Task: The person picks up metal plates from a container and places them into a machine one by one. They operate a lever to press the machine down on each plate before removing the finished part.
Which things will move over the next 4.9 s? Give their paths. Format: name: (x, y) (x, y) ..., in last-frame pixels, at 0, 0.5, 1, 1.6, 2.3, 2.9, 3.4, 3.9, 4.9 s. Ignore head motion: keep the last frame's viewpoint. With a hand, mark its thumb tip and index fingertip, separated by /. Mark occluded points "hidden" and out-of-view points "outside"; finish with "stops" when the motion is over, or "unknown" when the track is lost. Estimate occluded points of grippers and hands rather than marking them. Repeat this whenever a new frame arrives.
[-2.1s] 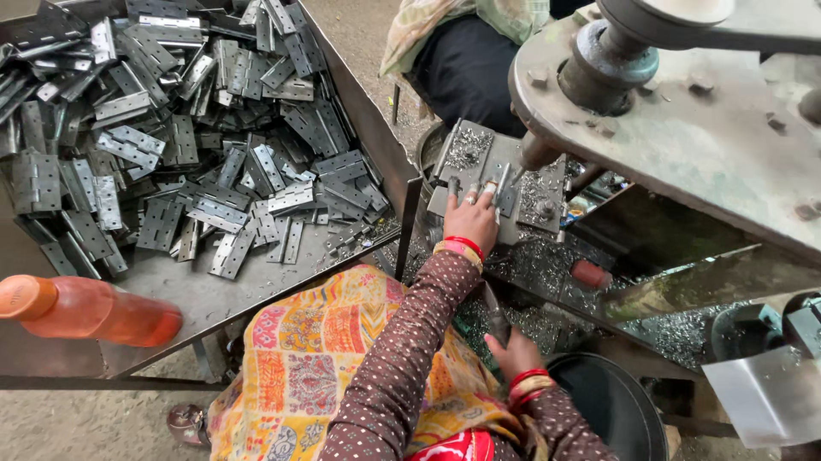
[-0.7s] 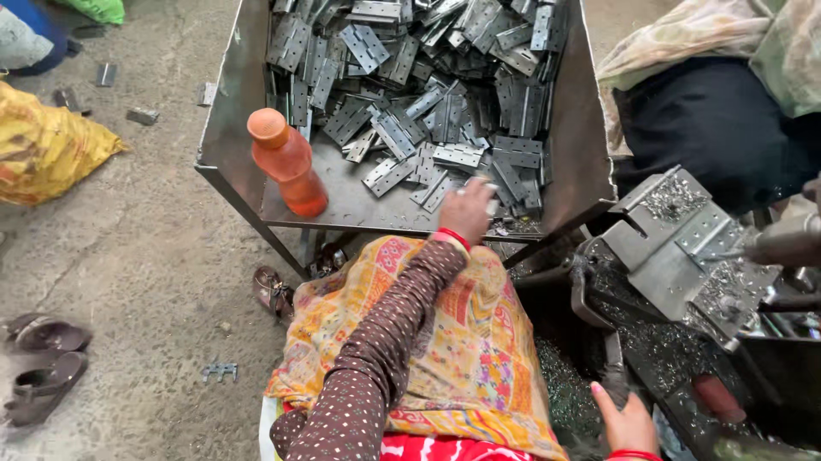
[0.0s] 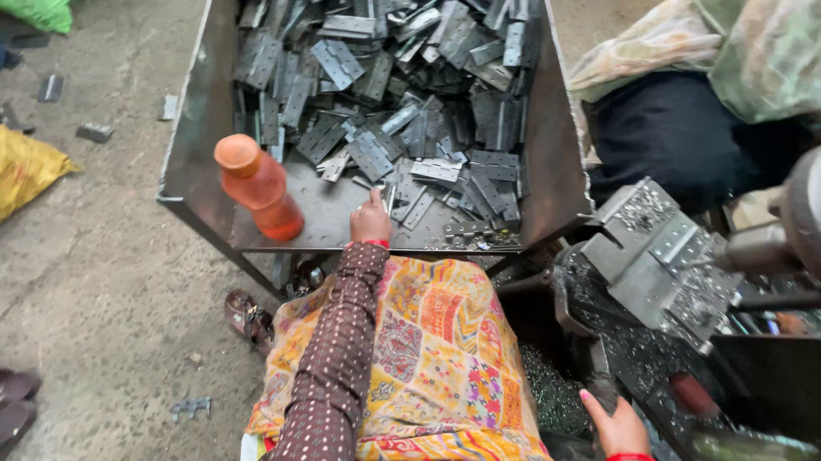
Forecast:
machine lever handle: (600, 384) (593, 385) (594, 389) (564, 388) (577, 392) (579, 390) (566, 391) (584, 391) (575, 385)
steel hinge plate: (382, 199) (637, 267) (662, 287) (665, 282) (677, 270) (678, 260) (682, 246) (657, 328) (660, 276)
left hand: (379, 204)/(376, 193) (624, 271)/(630, 246) (640, 301)/(642, 284) (641, 298)/(640, 287) (649, 285)/(648, 278) (646, 279)/(644, 278) (657, 272)/(653, 272) (641, 330)/(648, 322) (646, 288)/(645, 275)
right hand: (583, 392)/(593, 401) (576, 390)/(594, 398) (575, 391)/(592, 394) (550, 392)/(567, 402) (559, 396)/(575, 404) (560, 397)/(578, 409) (553, 392)/(567, 401) (567, 394)/(581, 395) (559, 391)/(572, 396)

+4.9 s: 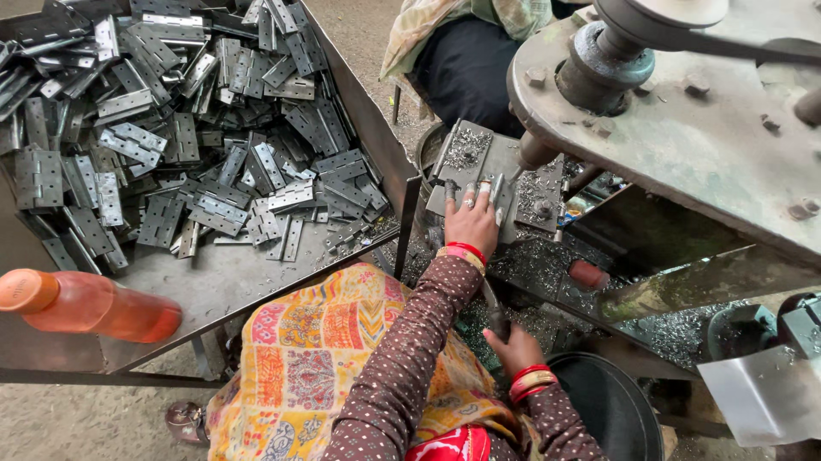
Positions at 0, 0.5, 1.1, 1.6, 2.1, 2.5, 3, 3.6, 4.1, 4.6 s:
machine lever handle: (498, 320) (504, 319) (502, 322) (494, 327) (496, 323) (521, 310) (532, 316) (512, 308) (508, 317) (508, 316)
steel hinge plate: (500, 199) (503, 192) (505, 182) (505, 173) (505, 157) (506, 166) stops
steel hinge plate: (264, 222) (264, 222) (264, 222) (264, 222) (264, 222) (264, 222) (262, 224) (274, 239) (393, 206) (485, 208)
left hand: (490, 214)/(487, 204) (491, 214)/(489, 209) (492, 209)/(493, 202) (493, 218)/(492, 214) (495, 206)/(494, 202) (339, 228)/(324, 213) (268, 228)/(262, 226) (273, 254)/(262, 240) (383, 219)/(367, 204) (467, 224)/(467, 207)
right hand: (485, 332)/(501, 330) (491, 335)/(514, 337) (489, 334)/(507, 334) (484, 334)/(500, 335) (487, 336)/(505, 338) (507, 329)/(522, 334) (514, 327)/(520, 321) (499, 321)/(513, 329) stops

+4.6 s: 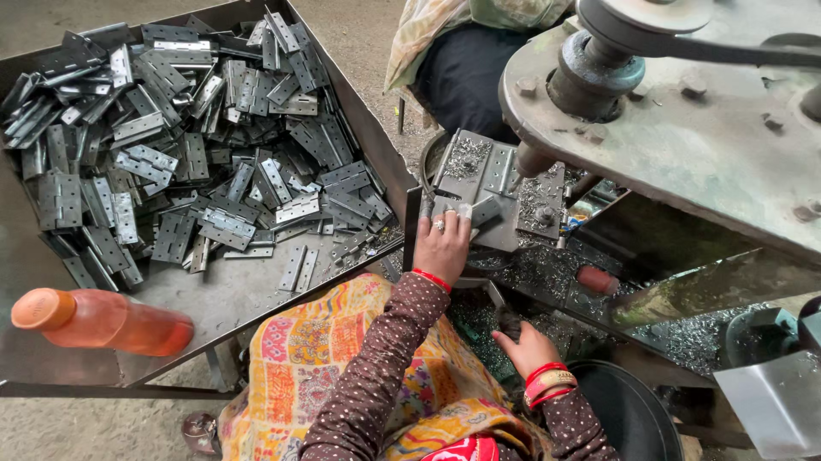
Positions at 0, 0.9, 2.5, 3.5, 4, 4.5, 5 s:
machine lever handle: (508, 321) (511, 320) (526, 332) stops
steel hinge plate: (480, 214) (488, 212) (511, 226) stops
left hand: (461, 230)/(461, 213) (472, 227)/(474, 210) (406, 305)/(395, 283) (382, 291)/(377, 273) (377, 296)/(373, 274) (383, 300)/(376, 278) (452, 335)/(455, 303)

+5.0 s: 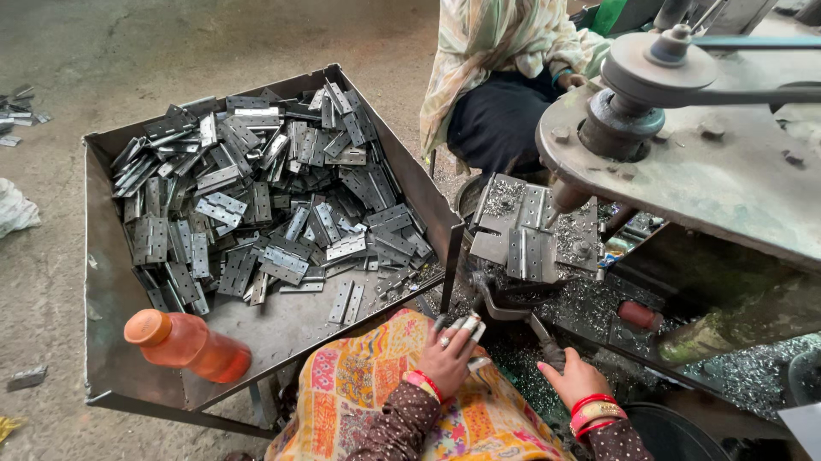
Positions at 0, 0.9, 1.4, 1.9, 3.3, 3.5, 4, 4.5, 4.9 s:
machine lever handle: (553, 355) (553, 354) (553, 355) (555, 353) (536, 369) (543, 367) (535, 373) (535, 370) (543, 359)
steel hinge plate: (530, 255) (530, 255) (530, 255) (538, 250) (534, 238) (535, 244) (535, 234) (534, 222) (532, 209)
left hand: (477, 358)/(479, 327) (517, 393)/(517, 357) (511, 343)/(496, 313) (541, 275)/(526, 261) (527, 258)/(522, 250) (528, 260)/(524, 255) (527, 259)/(522, 250) (525, 247)/(523, 242) (525, 240)/(525, 238)
right hand: (541, 364)/(565, 362) (542, 363)/(569, 350) (544, 364)/(566, 366) (544, 362)/(570, 356) (527, 380)/(547, 373) (531, 377)/(555, 370) (527, 381)/(548, 379) (525, 376)/(544, 374) (533, 370)/(555, 369)

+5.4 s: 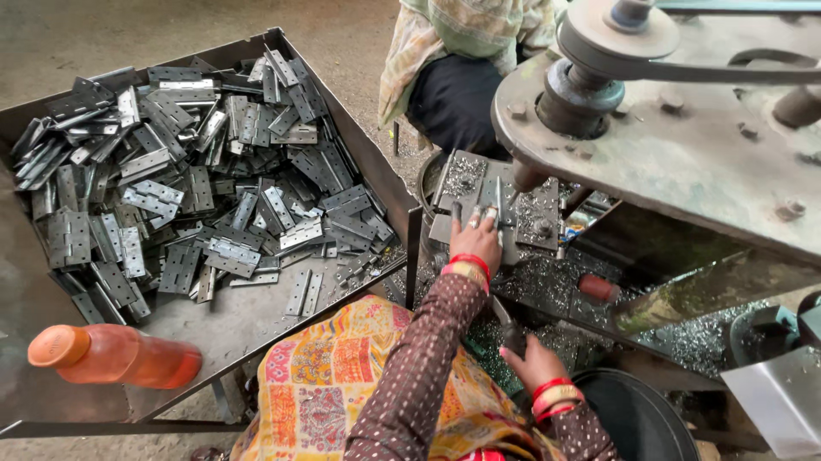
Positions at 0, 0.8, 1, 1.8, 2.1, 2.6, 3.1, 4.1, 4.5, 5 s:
machine lever handle: (512, 337) (513, 335) (513, 334) (503, 347) (509, 336) (509, 337) (500, 338) (509, 323) (512, 318) (513, 342)
steel hinge plate: (498, 205) (493, 228) (469, 226) (497, 221) (498, 210) (501, 210) (492, 199) (476, 177) (493, 184) (514, 190)
left hand: (495, 242)/(494, 236) (497, 251)/(493, 226) (490, 251)/(473, 231) (488, 244)/(483, 236) (490, 235)/(489, 231) (493, 238)/(490, 229) (485, 230)/(484, 227) (506, 227)/(507, 222) (497, 225)/(496, 225) (502, 224)/(500, 218)
right hand: (502, 353)/(524, 348) (503, 347)/(525, 342) (502, 348)/(524, 343) (495, 355)/(515, 347) (500, 354)/(524, 350) (498, 350)/(523, 344) (492, 349)/(513, 347) (456, 333)/(477, 317) (484, 330)/(504, 310) (502, 350)/(519, 347)

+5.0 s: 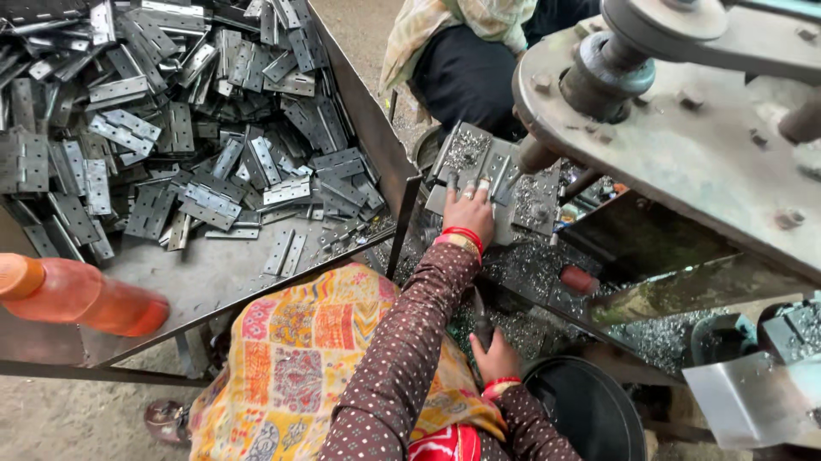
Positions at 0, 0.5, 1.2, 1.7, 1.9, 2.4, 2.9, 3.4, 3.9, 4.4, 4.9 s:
machine lever handle: (482, 328) (482, 329) (499, 300) (504, 317) (507, 312) (490, 295) (489, 312) (492, 319) (493, 318) (475, 329) (474, 330)
steel hinge plate: (500, 177) (491, 163) stops
steel hinge plate: (287, 191) (287, 191) (287, 191) (272, 200) (272, 185) (279, 206) (383, 190) (447, 212) (485, 208) (482, 200) (487, 190)
left hand: (486, 209)/(484, 203) (488, 202)/(486, 200) (337, 260)/(327, 241) (279, 210)/(272, 193) (272, 198)/(268, 185) (276, 207)/(276, 206) (388, 195)/(382, 180) (477, 237)/(458, 220) (484, 222)/(478, 211) (478, 225)/(474, 218) (481, 217)/(478, 213)
right hand: (471, 335)/(488, 333) (472, 336)/(488, 334) (485, 313)/(499, 314) (482, 315)/(490, 315) (492, 320)/(500, 321) (479, 307)/(489, 314) (475, 320)/(487, 321) (479, 327)/(495, 323) (480, 328)/(496, 324) (465, 338)/(482, 337) (467, 336)/(486, 334)

